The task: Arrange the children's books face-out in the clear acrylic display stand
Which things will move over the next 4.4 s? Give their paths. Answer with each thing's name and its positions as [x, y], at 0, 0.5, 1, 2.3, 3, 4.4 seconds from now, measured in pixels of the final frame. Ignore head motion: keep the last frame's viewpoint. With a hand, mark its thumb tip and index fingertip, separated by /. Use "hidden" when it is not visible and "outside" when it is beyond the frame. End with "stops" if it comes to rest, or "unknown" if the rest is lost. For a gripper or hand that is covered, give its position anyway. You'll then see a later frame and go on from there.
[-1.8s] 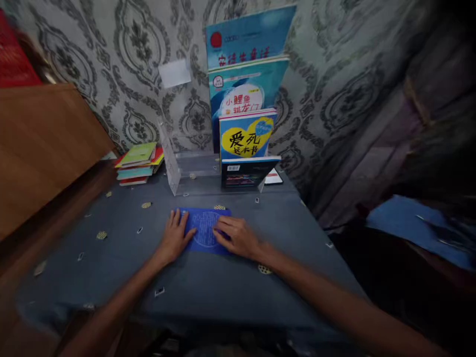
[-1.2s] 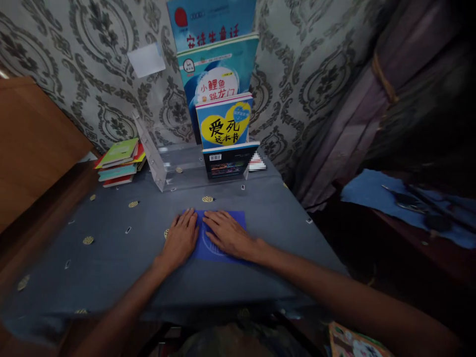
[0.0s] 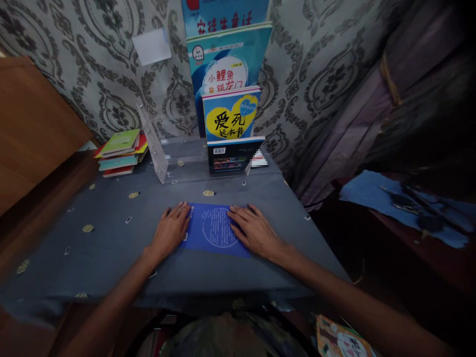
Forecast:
blue booklet with white lettering: [213, 229] [210, 227] [213, 221] [214, 222] [215, 215] [215, 212]
left hand: [187, 217]/[191, 207] [188, 215]/[190, 210] [190, 210]/[187, 209] [197, 223]/[188, 219] [200, 210]/[196, 208] [228, 263]/[243, 261]
right hand: [232, 224]/[223, 214] [234, 245]/[224, 235] [237, 238]/[226, 230] [224, 252]/[217, 245] [218, 218]/[212, 215] [228, 197]/[220, 191]

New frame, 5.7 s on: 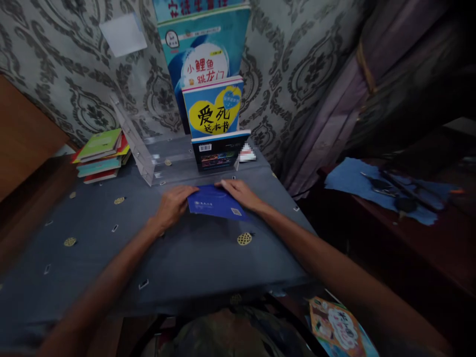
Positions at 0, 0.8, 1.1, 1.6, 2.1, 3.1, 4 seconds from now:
blue booklet with white lettering: [216, 201] [203, 175] [192, 161] [211, 211] [201, 193] [217, 133] [217, 149]
left hand: [194, 196]/[199, 192] [191, 181]/[193, 182] [184, 180]/[185, 177] [179, 186]/[189, 190] [192, 187]/[194, 184] [198, 137]/[200, 132] [201, 156]/[195, 152]
right hand: [219, 182]/[213, 189] [223, 178]/[222, 182] [221, 183]/[221, 184] [230, 180]/[234, 184] [233, 172]/[227, 179] [236, 128]/[235, 135] [236, 146]/[239, 147]

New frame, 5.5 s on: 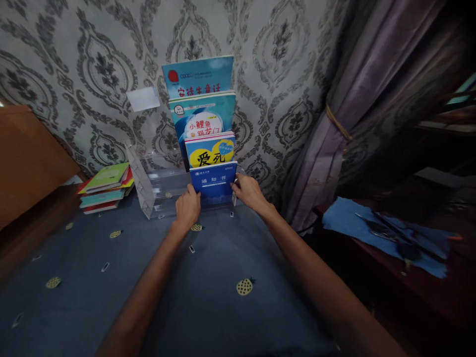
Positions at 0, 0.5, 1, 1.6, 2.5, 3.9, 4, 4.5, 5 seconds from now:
left hand: [198, 193]/[192, 191] [198, 193]/[191, 189] [197, 194]/[190, 188] [197, 194]/[193, 190] [197, 196]/[192, 188] [138, 182]/[142, 181] [133, 186]/[137, 185] [122, 186]/[111, 178] [120, 187]/[111, 183]
right hand: [233, 184]/[232, 183] [232, 184]/[231, 183] [234, 184]/[232, 185] [234, 185]/[232, 184] [235, 186]/[232, 186] [220, 186]/[213, 186] [196, 219]/[189, 220] [175, 255]/[174, 259] [175, 255]/[174, 258]

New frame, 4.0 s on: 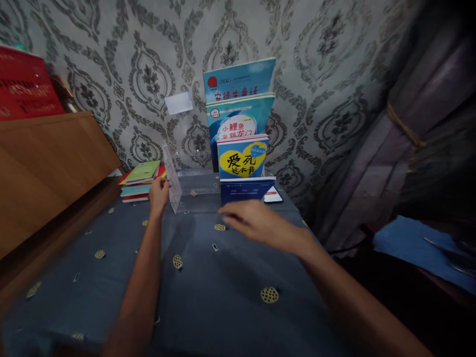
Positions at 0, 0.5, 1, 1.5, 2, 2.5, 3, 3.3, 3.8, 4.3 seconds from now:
green book with girl on cover: [143, 172] [142, 171] [143, 172] [142, 172] [142, 175] [140, 183] [141, 212] [147, 229] [152, 237] [180, 263]
left hand: [165, 182]/[168, 182] [154, 181]/[146, 174] [153, 182]/[145, 178] [145, 181]/[146, 181] [149, 188]/[147, 177] [142, 193]/[145, 189] [149, 224]/[150, 219] [154, 214]/[154, 214] [150, 217]/[147, 214] [171, 239]/[162, 241]
right hand: [225, 218]/[218, 218] [200, 250]/[198, 254] [200, 250]/[198, 253] [200, 249]/[197, 252] [200, 249]/[196, 251] [200, 249]/[195, 251] [199, 249]/[195, 251] [199, 249]/[196, 252] [199, 249]/[195, 250] [211, 247]/[204, 244]

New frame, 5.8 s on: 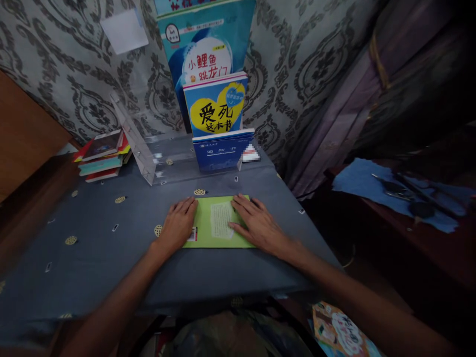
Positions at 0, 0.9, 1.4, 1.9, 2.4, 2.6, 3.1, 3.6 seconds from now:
green book with girl on cover: [216, 222] [199, 207] stops
left hand: [187, 214]/[198, 202] [176, 200]/[182, 193] [212, 197]/[224, 188] [216, 225]/[240, 220] [186, 203]/[195, 196] [167, 196]/[174, 192] [161, 197]/[173, 193] [162, 196]/[173, 194]
right hand: [229, 224]/[227, 203] [221, 228]/[210, 201] [232, 178]/[221, 175] [228, 184]/[219, 179] [223, 199]/[216, 188] [221, 198]/[213, 191] [172, 207]/[161, 204] [175, 241]/[159, 241]

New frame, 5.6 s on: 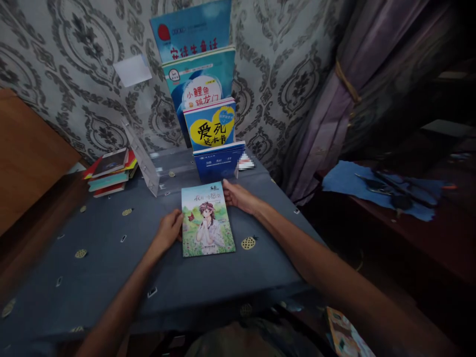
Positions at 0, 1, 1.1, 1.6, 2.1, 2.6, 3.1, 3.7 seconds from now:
left hand: [188, 212]/[185, 221] [204, 205]/[207, 198] [209, 203]/[213, 197] [219, 205]/[225, 198] [223, 237]/[235, 231] [200, 270]/[209, 246] [239, 271]/[243, 252] [194, 212]/[190, 202]
right hand: [221, 179]/[212, 192] [222, 186]/[220, 188] [222, 185]/[219, 188] [222, 185]/[219, 188] [222, 185]/[220, 189] [221, 187]/[219, 190] [222, 188]/[218, 190] [224, 193]/[218, 190]

